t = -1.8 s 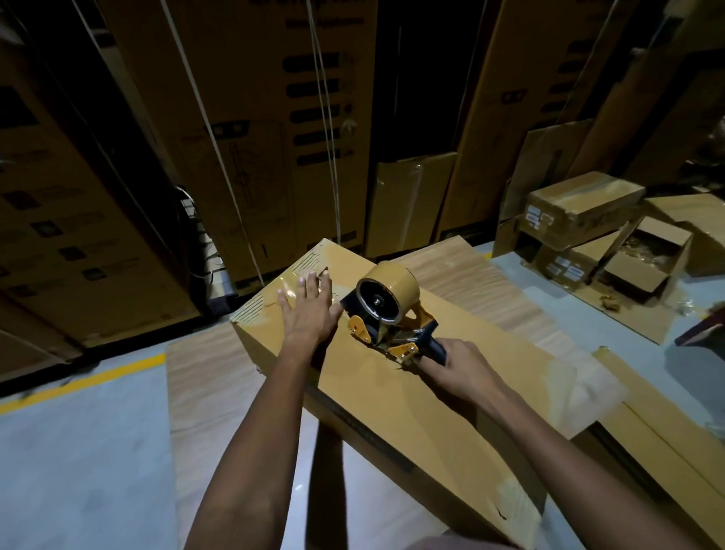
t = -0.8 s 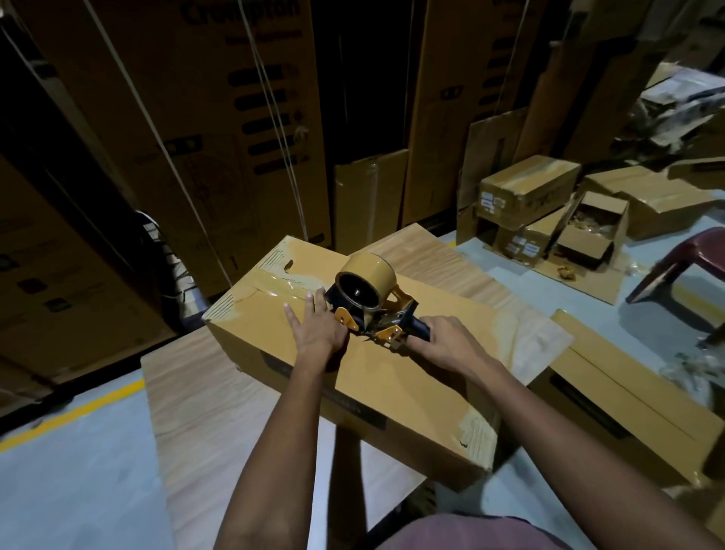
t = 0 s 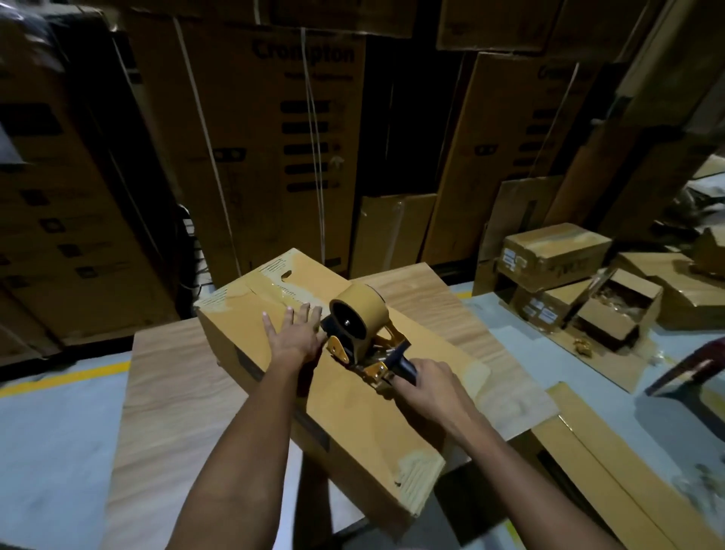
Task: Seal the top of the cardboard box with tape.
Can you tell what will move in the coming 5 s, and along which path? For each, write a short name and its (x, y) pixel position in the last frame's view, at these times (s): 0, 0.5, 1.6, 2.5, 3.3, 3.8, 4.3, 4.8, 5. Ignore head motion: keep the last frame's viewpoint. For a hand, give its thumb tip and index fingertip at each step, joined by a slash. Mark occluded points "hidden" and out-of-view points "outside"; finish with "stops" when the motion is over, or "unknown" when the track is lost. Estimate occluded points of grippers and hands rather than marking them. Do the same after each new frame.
orange and black tape dispenser: (366, 336) (377, 340) (429, 383) (455, 407) (491, 439) (529, 454) (523, 452) (550, 453) (540, 448)
long brown cardboard box: (334, 374) (341, 379) (329, 368) (345, 381) (358, 384) (368, 390) (370, 391) (385, 370) (390, 374)
left hand: (321, 328)/(317, 305) (341, 349)/(329, 330) (362, 351)/(350, 334) (422, 398)/(397, 367) (430, 419)/(411, 390) (443, 415)/(428, 371) (446, 435)/(428, 391) (463, 399)/(430, 371) (479, 411)/(446, 373)
right hand: (390, 377)/(403, 386) (407, 386)/(417, 392) (457, 439)/(468, 440) (481, 469)/(487, 466) (524, 505)/(527, 503) (559, 526)/(595, 546) (545, 521)/(573, 536) (568, 519)/(595, 539) (563, 522)/(572, 530)

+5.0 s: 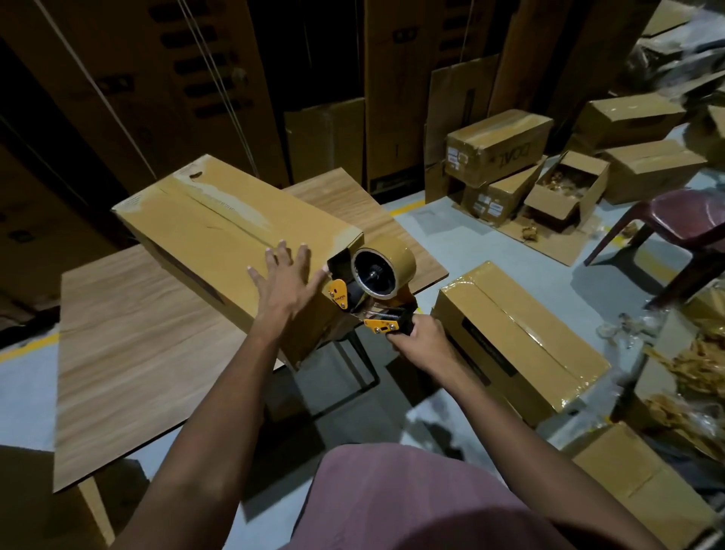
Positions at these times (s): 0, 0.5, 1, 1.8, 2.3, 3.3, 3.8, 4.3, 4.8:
orange and black tape dispenser: (375, 287) (388, 296) (377, 294) (380, 305) (405, 303) (389, 258) (385, 254) (393, 257) (393, 257)
long brown cardboard box: (240, 249) (245, 250) (243, 244) (240, 246) (236, 242) (248, 231) (260, 230) (250, 232) (225, 232)
left hand: (324, 268)/(303, 246) (332, 284)/(336, 280) (328, 281)/(323, 254) (333, 285)/(327, 260) (332, 285)/(334, 278) (345, 253)/(321, 253) (343, 252)/(316, 234) (314, 248)/(304, 241) (287, 259)/(289, 238)
right hand: (390, 336)/(400, 341) (393, 344)/(392, 350) (382, 333)/(392, 332) (394, 345)/(406, 350) (389, 345)/(388, 351) (379, 275)/(379, 278) (370, 275)/(367, 278) (356, 218)/(370, 213) (295, 247)/(318, 268)

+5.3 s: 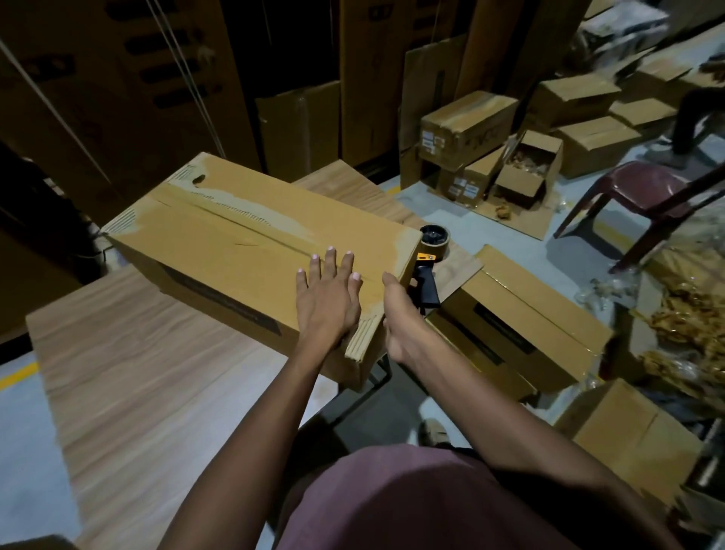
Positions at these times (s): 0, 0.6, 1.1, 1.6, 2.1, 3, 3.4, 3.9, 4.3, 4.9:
long brown cardboard box: (266, 256) (260, 261) (213, 304) (214, 318) (216, 317) (262, 314) (262, 312) (256, 315) stops
left hand: (353, 272)/(345, 249) (354, 276)/(341, 253) (345, 282)/(318, 272) (319, 281)/(310, 263) (275, 292)/(270, 270) (279, 290)/(267, 274) (232, 323)/(215, 302) (159, 372)/(133, 363) (111, 399)/(102, 392) (92, 409)/(63, 397)
right hand: (382, 267)/(379, 289) (382, 278)/(378, 297) (362, 268)/(360, 284) (319, 267)/(316, 251) (286, 306)/(291, 278) (325, 257)/(322, 241) (231, 317)/(229, 306) (214, 329)/(224, 307) (200, 344)/(195, 333) (109, 399)/(98, 374)

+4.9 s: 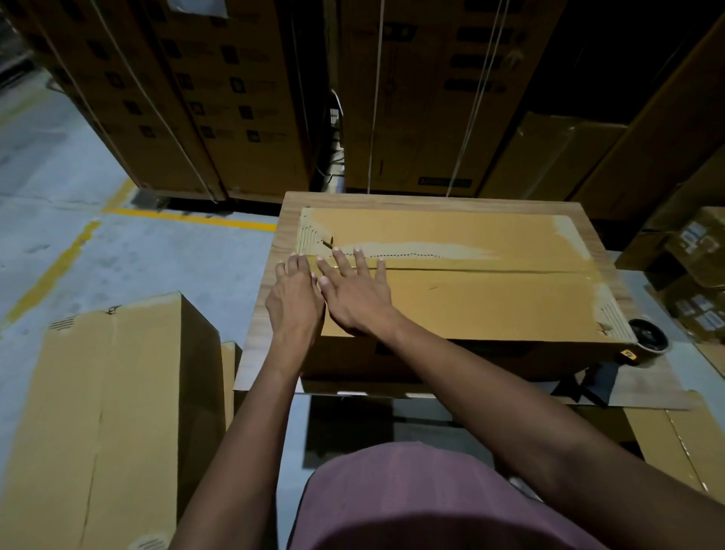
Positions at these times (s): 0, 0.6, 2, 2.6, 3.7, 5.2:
orange and black tape dispenser: (634, 350) (634, 350) (634, 350) (634, 350) outside (672, 219)
long brown cardboard box: (453, 289) (453, 289) (453, 289) (442, 289) (422, 262) (422, 262)
left hand: (311, 274)/(301, 255) (315, 286)/(302, 251) (399, 275)/(346, 258) (589, 343)/(567, 304) (636, 199)/(635, 261) (592, 211)/(590, 213)
right hand: (324, 275)/(323, 255) (321, 270)/(321, 252) (462, 303)/(471, 288) (658, 350)/(673, 378) (717, 286)/(698, 289) (645, 265)/(653, 274)

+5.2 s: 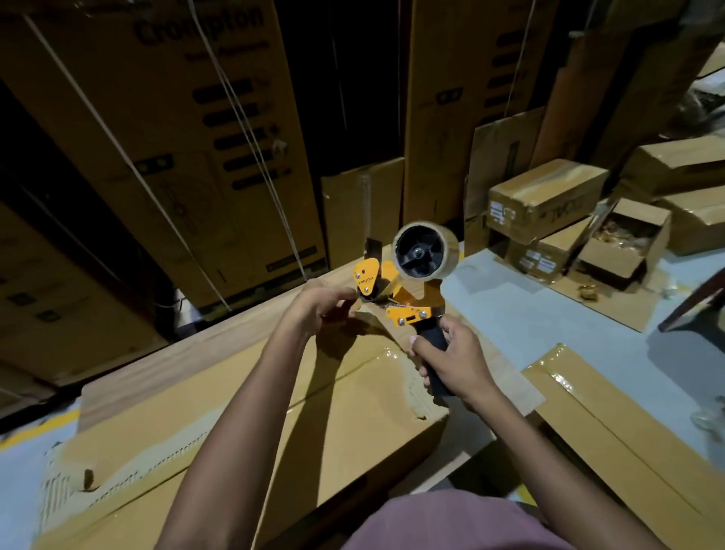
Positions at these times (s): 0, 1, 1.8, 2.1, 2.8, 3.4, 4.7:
orange and black tape dispenser: (410, 286) (396, 285) (397, 293) (401, 295) (413, 307) (417, 317) (436, 345)
left hand: (357, 297)/(354, 301) (355, 293)/(355, 290) (355, 294)/(352, 302) (362, 302)/(362, 294) (369, 313)/(377, 303) (373, 313)/(377, 311) (390, 338)/(393, 329)
right hand: (413, 337)/(426, 339) (397, 328)/(410, 329) (407, 344)/(426, 338) (407, 345)/(423, 338) (421, 363)/(436, 361) (429, 379)/(445, 378) (443, 407)/(459, 416)

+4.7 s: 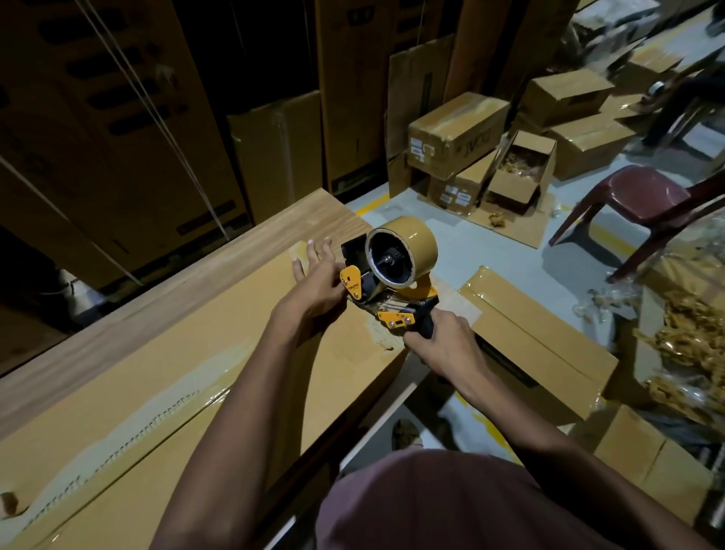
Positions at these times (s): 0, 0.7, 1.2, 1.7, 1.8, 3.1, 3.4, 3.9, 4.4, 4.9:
orange and black tape dispenser: (393, 278) (409, 292) (436, 314) (442, 324) (460, 344) (497, 373) (485, 371) (480, 375) (485, 392) (473, 368)
left hand: (345, 280)/(346, 271) (355, 295)/(367, 299) (366, 297)/(376, 297) (379, 313)/(390, 312) (385, 311)/(391, 312) (430, 354)/(424, 337) (414, 350)/(429, 349) (413, 357)/(419, 356) (426, 363)/(428, 363) (425, 358)/(447, 304)
right hand: (407, 334)/(424, 339) (413, 351)/(430, 355) (440, 370)/(462, 383) (450, 384)/(475, 400) (464, 402)/(489, 418) (498, 435)/(499, 438) (491, 431)/(493, 433) (485, 434)/(498, 442) (488, 442)/(503, 456) (457, 409)/(458, 420)

